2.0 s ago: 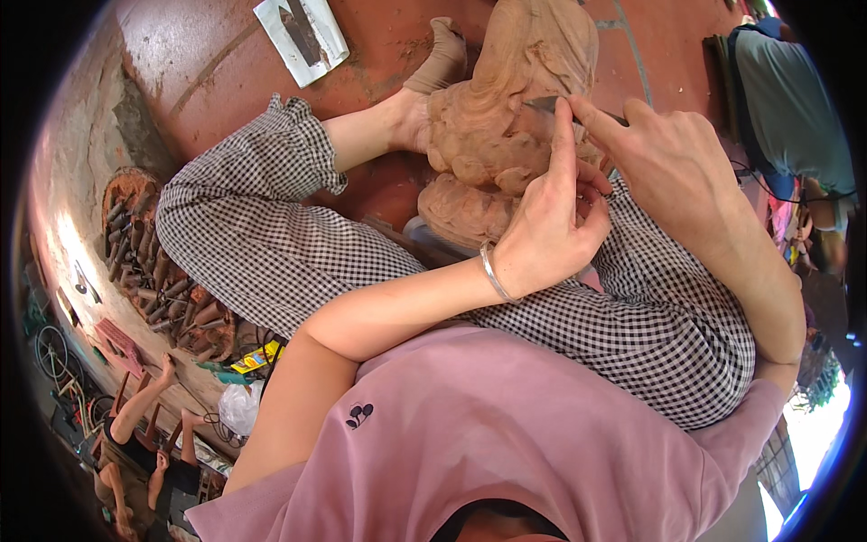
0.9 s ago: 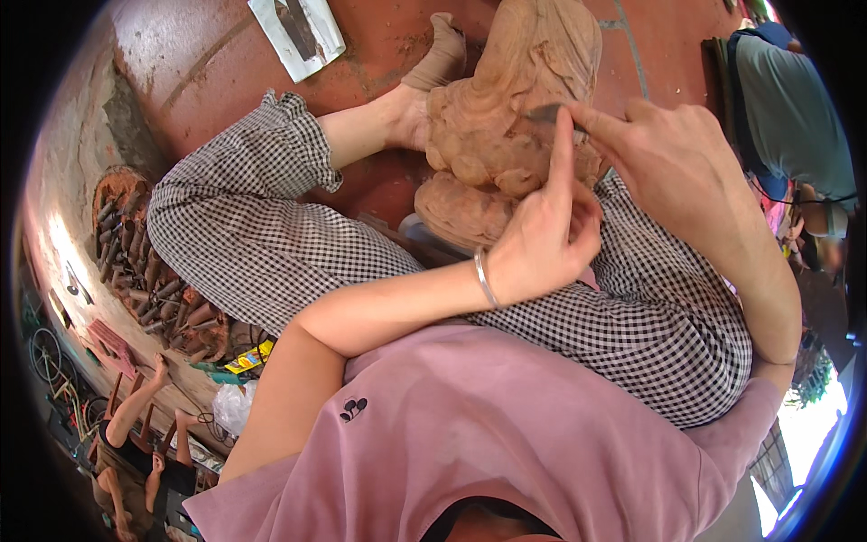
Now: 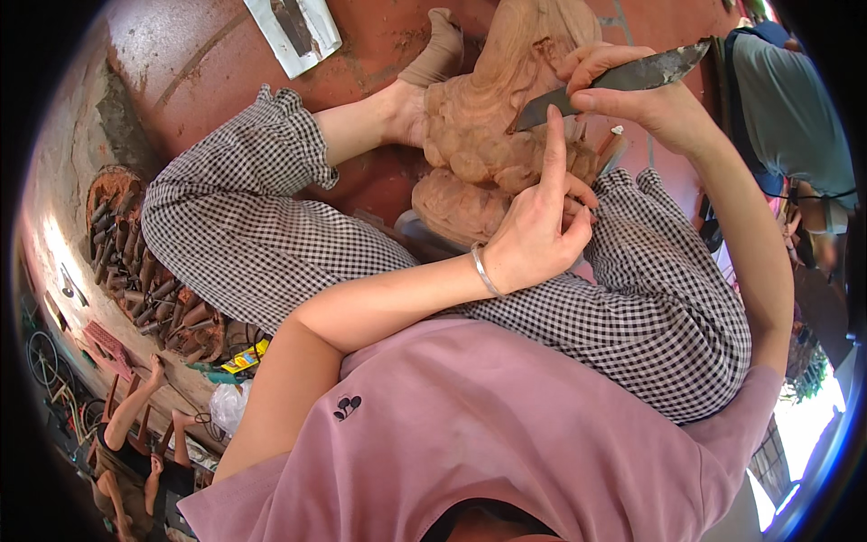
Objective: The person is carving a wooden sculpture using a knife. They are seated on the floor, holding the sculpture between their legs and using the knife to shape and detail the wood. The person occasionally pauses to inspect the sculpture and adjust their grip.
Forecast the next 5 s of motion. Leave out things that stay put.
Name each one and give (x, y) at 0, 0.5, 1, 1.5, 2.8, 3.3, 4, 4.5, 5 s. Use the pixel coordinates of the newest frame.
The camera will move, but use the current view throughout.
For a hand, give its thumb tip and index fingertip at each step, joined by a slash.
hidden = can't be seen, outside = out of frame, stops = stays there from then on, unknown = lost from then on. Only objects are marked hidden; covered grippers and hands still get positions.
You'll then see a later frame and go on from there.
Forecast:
long flat steel carving knife: (616, 79) (625, 85) (632, 99) (642, 121) (627, 94) (640, 128) (653, 133) (648, 130) (653, 142)
left hand: (577, 215)/(539, 111) (579, 216)/(542, 112) (582, 217)/(546, 111) (582, 223)/(558, 117) (579, 214)/(553, 110) (576, 217)/(566, 118) (578, 219)/(576, 124) (579, 218)/(573, 122) (578, 221)/(578, 130)
right hand: (581, 105)/(577, 93) (567, 104)/(595, 102) (575, 106)/(593, 108) (588, 123)/(603, 115) (578, 100)/(600, 106) (595, 126)/(605, 126) (607, 132)/(617, 135) (600, 131)/(610, 126) (607, 136)/(618, 134)

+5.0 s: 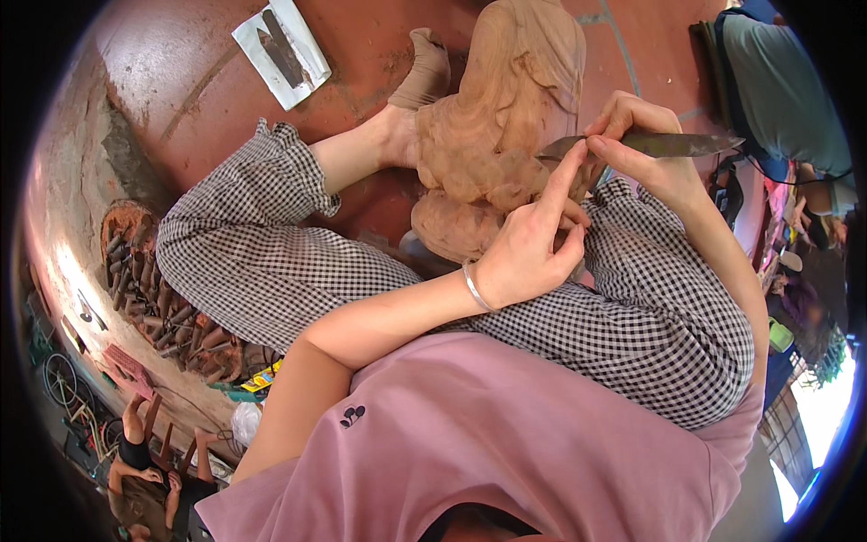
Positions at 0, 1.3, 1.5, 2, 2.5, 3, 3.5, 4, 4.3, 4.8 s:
long flat steel carving knife: (642, 145) (631, 64) (623, 59) (597, 48) (570, 43) (529, 36) (554, 40) (529, 41) (524, 40) (604, 55)
carved wooden Buddha statue: (508, 106) (526, 114) (526, 115) (526, 116) (524, 113) (523, 112) (522, 110) (524, 110) (522, 110) (520, 116)
left hand: (573, 232)/(566, 140) (503, 119)/(456, 62) unknown
right hand: (594, 144)/(606, 140) (568, 81)/(564, 66) (562, 82)/(556, 62) (558, 80)/(541, 55) (566, 58)/(533, 30) (554, 41)/(528, 19) (561, 53)/(541, 44) (545, 52)/(517, 41) (536, 51)/(506, 34) (538, 90)/(529, 49)

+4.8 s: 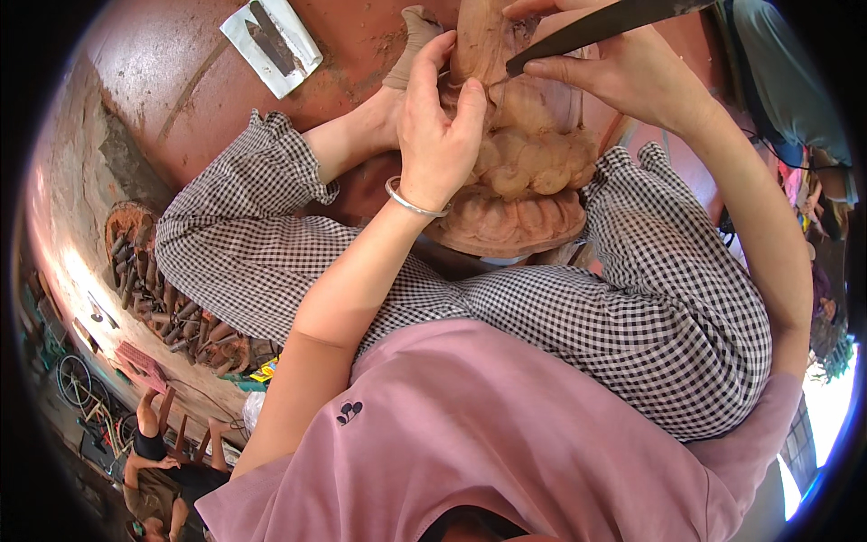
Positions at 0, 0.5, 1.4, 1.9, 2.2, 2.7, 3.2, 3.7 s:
long flat steel carving knife: (607, 23) (611, 5) (610, 64) (651, 88) (653, 95) (662, 110) (653, 136) (644, 137)
left hand: (478, 85)/(452, 38) (477, 84)/(451, 35) (481, 85)/(454, 41) (499, 88)/(461, 39) (503, 91)/(463, 39) stops
right hand: (535, 63)/(523, 20) (539, 36)/(533, 6) (557, 64)/(546, 44) (558, 58)/(559, 36) (558, 55)/(561, 38) (559, 61)/(561, 45) (562, 75)/(566, 61) (565, 75)/(572, 65)

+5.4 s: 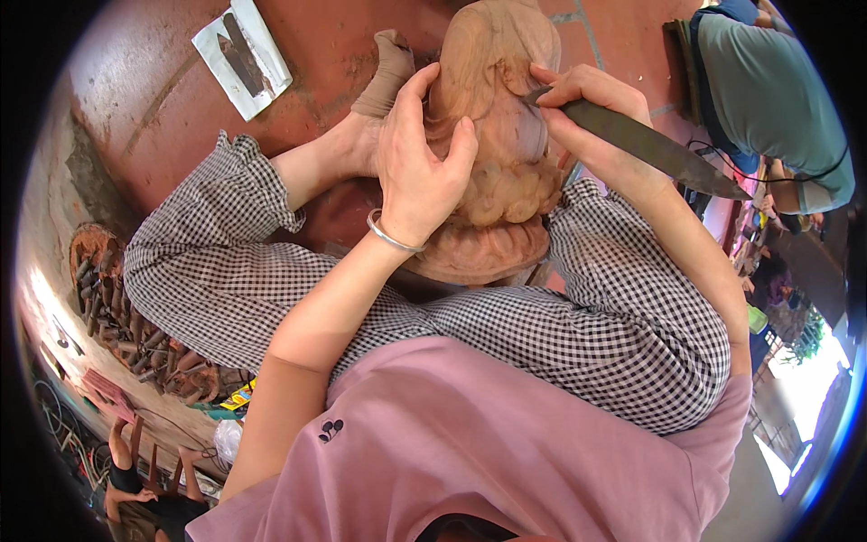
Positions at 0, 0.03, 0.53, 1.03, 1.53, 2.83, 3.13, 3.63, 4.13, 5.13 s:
long flat steel carving knife: (637, 140) (637, 139) (665, 110) (656, 109) (623, 99) (632, 114) (659, 85) (604, 45) (590, 92) (641, 51)
carved wooden Buddha statue: (496, 122) (496, 121) (513, 120) (508, 118) (510, 99) (510, 99) (510, 99) (510, 99) (510, 99) (504, 96)
left hand: (469, 125)/(437, 67) (471, 126)/(439, 65) (497, 123)/(500, 53) (484, 131)/(506, 98) (527, 167)/(532, 82) (531, 161)/(538, 92) (523, 153)/(512, 88) (517, 141)/(511, 82) (502, 118)/(503, 103) (513, 215)/(561, 203)
right hand: (548, 111)/(549, 100) (549, 110)/(550, 100) (601, 69)/(594, 62) (595, 74)/(585, 67) (552, 81)/(545, 70) (560, 91)/(554, 95) (599, 71)/(594, 89) (586, 62)/(593, 15) (600, 56)/(580, 25) (586, 63)/(574, 56)

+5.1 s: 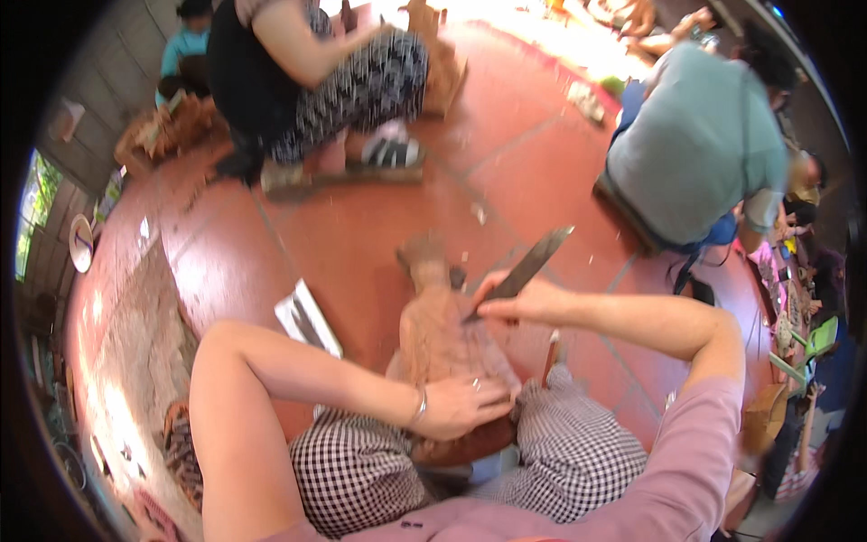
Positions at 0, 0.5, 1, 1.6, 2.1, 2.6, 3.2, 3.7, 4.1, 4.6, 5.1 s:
long flat steel carving knife: (520, 275) (508, 315) (528, 304) (536, 303) (510, 300) (513, 309) (511, 322) (513, 309) (515, 319) hidden hidden
left hand: (480, 420)/(513, 403) (525, 396)/(552, 348) (527, 377)/(536, 321) (525, 375)/(543, 329) (522, 359)/(541, 321) (517, 370)/(542, 335) (513, 376)/(542, 346) (519, 370)/(548, 331) (524, 379)/(551, 336) (523, 381)/(554, 344) (520, 369)/(552, 339)
right hand: (483, 311)/(480, 308) (471, 337)/(469, 328) (477, 319)/(468, 310) (480, 327)/(470, 316) (485, 311)/(467, 313) (479, 318)/(468, 307) (471, 328)/(463, 316) (465, 322)/(458, 313) (470, 328)/(463, 316) unknown

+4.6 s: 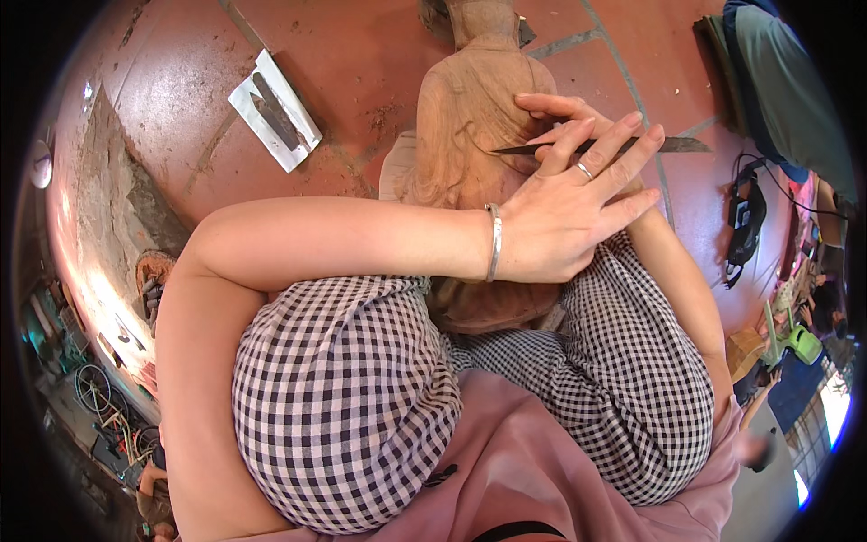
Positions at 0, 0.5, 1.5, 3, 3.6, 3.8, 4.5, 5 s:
long flat steel carving knife: hidden hidden (631, 130) (664, 145) (664, 142) (661, 118) (511, 44) (272, 131)
carved wooden Buddha statue: (478, 163) (478, 163) (478, 163) (493, 166) (482, 162) (482, 148) (496, 158) (496, 158)
left hand: (596, 228)/(661, 199) (598, 210)/(667, 194) (585, 229)/(653, 205) (548, 271)/(553, 261) (549, 263)/(563, 251) (557, 256)/(574, 247) (486, 26)/(507, 41) (266, 126)/(275, 126)

